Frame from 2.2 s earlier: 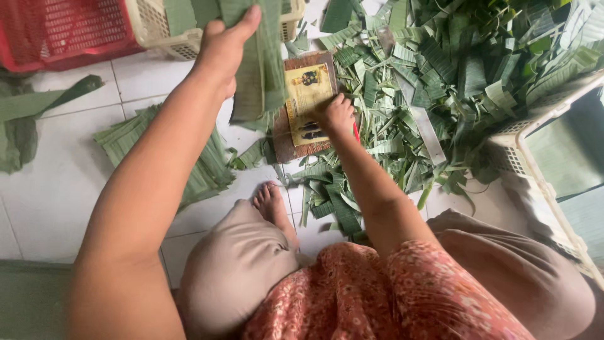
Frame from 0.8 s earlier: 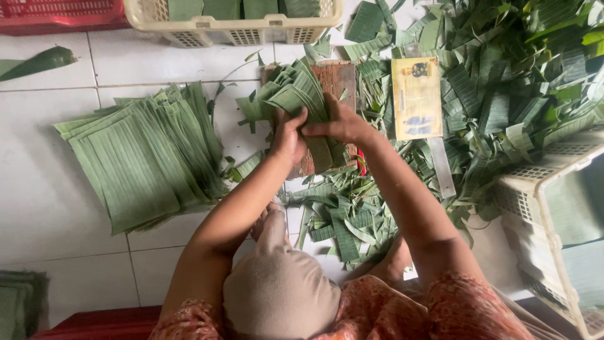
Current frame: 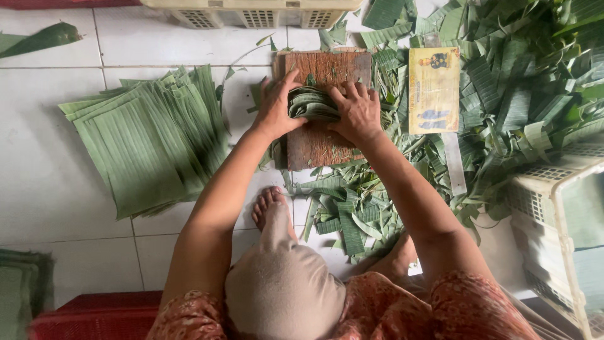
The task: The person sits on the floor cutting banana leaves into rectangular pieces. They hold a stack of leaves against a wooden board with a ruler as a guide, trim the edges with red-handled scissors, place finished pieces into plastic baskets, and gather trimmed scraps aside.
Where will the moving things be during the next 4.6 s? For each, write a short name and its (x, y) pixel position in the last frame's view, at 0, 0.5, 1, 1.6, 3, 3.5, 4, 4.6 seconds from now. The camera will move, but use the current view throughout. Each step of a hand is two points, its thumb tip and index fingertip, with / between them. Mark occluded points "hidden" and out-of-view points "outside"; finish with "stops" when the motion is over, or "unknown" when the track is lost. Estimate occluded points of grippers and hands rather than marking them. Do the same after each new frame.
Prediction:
metal ruler: (453, 161) (453, 161) (453, 161) (453, 161) (324, 112) (326, 118) (332, 131) (330, 130)
red-handled cutter: (378, 144) (378, 144) (378, 144) (378, 144) (378, 144) (378, 144) (374, 129) (339, 76)
left hand: (307, 121)/(295, 70) (304, 112)/(305, 98) (296, 106)/(294, 88) (304, 96)/(306, 91) (318, 121)/(306, 85) (319, 130)/(315, 88) (322, 134)/(309, 91) (321, 138)/(308, 97)
right hand: (329, 125)/(330, 91) (339, 125)/(334, 95) (339, 134)/(345, 103) (314, 141)/(331, 113) (347, 164)/(351, 177) (342, 164)/(353, 172) (370, 143)/(378, 142) (330, 85)/(337, 83)

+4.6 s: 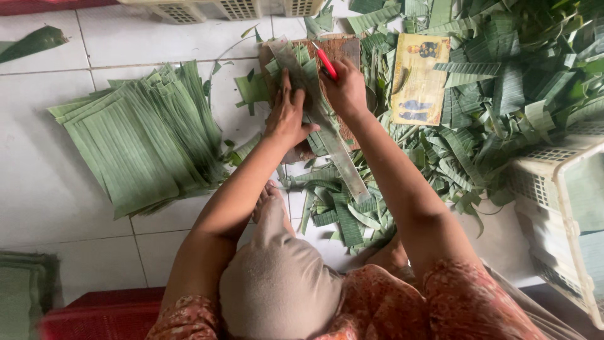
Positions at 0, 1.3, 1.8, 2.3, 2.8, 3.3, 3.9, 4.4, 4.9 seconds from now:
red-handled cutter: (327, 64) (394, 105) (371, 126) (342, 135) (351, 145) (355, 130) (310, 76) (321, 100) (361, 174)
left hand: (316, 130)/(301, 89) (317, 130)/(303, 78) (305, 143)/(307, 76) (307, 140)/(307, 78) (314, 136)/(304, 79) (314, 120)/(298, 76) (314, 126)/(300, 75) (303, 116)/(291, 68) (316, 123)/(292, 71)
right hand: (323, 75)/(329, 72) (389, 104)/(390, 101) (367, 137)/(371, 131) (334, 144)/(343, 138) (341, 155)/(350, 152) (344, 139)/(355, 131) (308, 84)/(318, 82) (321, 112)/(329, 107) (357, 181)/(365, 175)

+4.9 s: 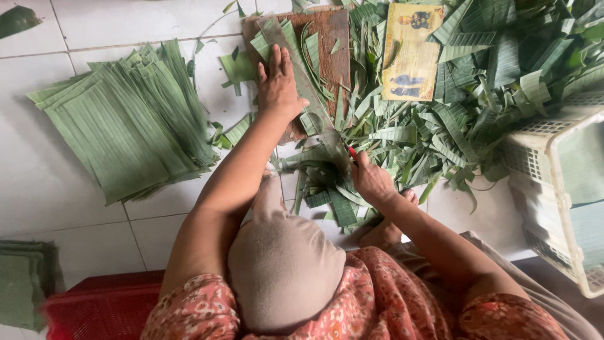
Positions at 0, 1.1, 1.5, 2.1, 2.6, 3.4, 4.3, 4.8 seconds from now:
bundle of narrow banana leaf strips: (293, 76) (294, 76) (294, 80) (293, 80) (299, 78) (285, 64) outside (377, 11)
metal ruler: (310, 99) (310, 97) (309, 98) (311, 100) (348, 54) (357, 102) stops
red-handled cutter: (353, 154) (357, 153) (346, 88) (364, 67) (360, 81) stops
left hand: (308, 103)/(281, 48) (308, 102)/(281, 48) (307, 106)/(280, 49) (307, 110)/(281, 51) (308, 110)/(282, 50) (295, 113)/(263, 63) (288, 107)/(257, 65) (294, 106)/(280, 62)
right hand: (351, 162)/(360, 156) (354, 160)/(364, 154) (334, 102)/(342, 97) (342, 84)/(364, 64) (341, 106)/(352, 84) (290, 100)/(311, 74) outside outside

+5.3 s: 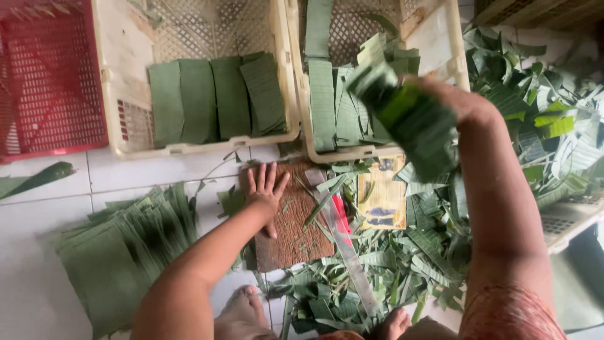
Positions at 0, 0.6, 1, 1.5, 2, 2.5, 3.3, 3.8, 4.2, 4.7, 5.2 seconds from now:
bundle of narrow banana leaf strips: (406, 118) (329, 22) (335, 24) (320, 28) hidden hidden hidden hidden hidden hidden hidden
stack of wide banana leaf sheets: (123, 257) (123, 257) (123, 257) (123, 257) (123, 257) (123, 257) (138, 245) (136, 246) (135, 246) (136, 247) (190, 229)
left hand: (272, 237)/(285, 172) (270, 255)/(283, 191) (270, 254)/(283, 191) (271, 245)/(285, 182) (286, 221)/(296, 169) (74, 225)/(65, 238) (131, 241)/(122, 239) (133, 241)/(121, 240) (135, 238)/(120, 238) (135, 238)/(123, 237) (158, 238)/(180, 210)
right hand: (409, 111)/(388, 86) (316, 40)/(327, 23) (322, 36)/(328, 17) (323, 18)/outside (310, 105)/(306, 84) (247, 234)/(241, 229) (167, 248)/(188, 218) (168, 250)/(185, 220) (170, 249)/(181, 217) (169, 242)/(182, 209) (246, 229)/(246, 195)

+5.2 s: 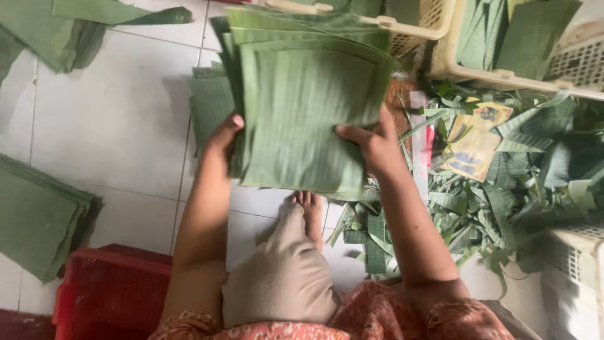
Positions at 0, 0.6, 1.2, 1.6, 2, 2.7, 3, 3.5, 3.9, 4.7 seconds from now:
metal ruler: (419, 151) (419, 151) (419, 151) (419, 151) (419, 151) (419, 151) (421, 178) (461, 175) (458, 182) (458, 182)
stack of wide banana leaf sheets: (307, 106) (390, 123) (372, 135) (390, 127) (383, 141) (357, 122) (357, 124) stops
left hand: (246, 122)/(261, 109) (346, 144)/(344, 128) (334, 157)/(325, 149) (337, 149)/(332, 138) (334, 146)/(321, 132) (311, 136)/(306, 137) (315, 135)/(311, 135) stops
right hand: (341, 133)/(350, 102) (393, 155)/(416, 136) (375, 159)/(398, 153) (380, 168)/(394, 157) (368, 170)/(377, 165) (355, 175)/(360, 176) (402, 204)/(424, 195) (428, 195)/(461, 185) (366, 163)/(374, 137) (370, 157)/(381, 137)

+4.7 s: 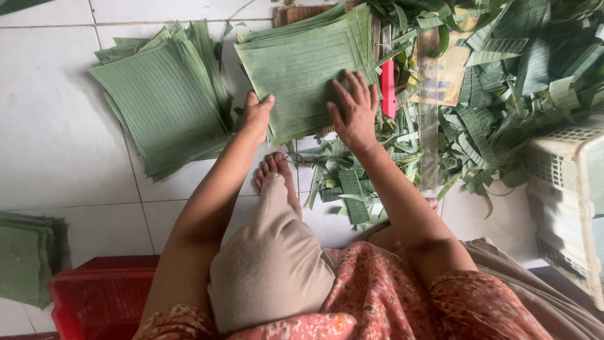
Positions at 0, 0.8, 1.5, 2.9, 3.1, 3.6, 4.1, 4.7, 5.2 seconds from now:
metal ruler: (428, 113) (428, 113) (428, 113) (428, 113) (428, 113) (428, 113) (430, 90) (480, 92) (462, 104)
single banana leaf sheet: (302, 79) (306, 71) (490, 73) stops
left hand: (273, 94)/(268, 91) (266, 98)/(265, 91) (274, 95)/(267, 92) (275, 103)/(264, 99) (275, 103)/(264, 100) (274, 97)/(263, 94) (270, 96)/(259, 90) (266, 100)/(247, 93) (331, 115)/(338, 70)
right hand: (331, 103)/(339, 77) (326, 103)/(318, 92) (502, 103)/(529, 93) (356, 65)/(353, 41) (355, 49)/(389, 3) (348, 95)/(381, 64) (421, 118)/(436, 112) (458, 138)/(483, 127) (423, 95)/(440, 83)

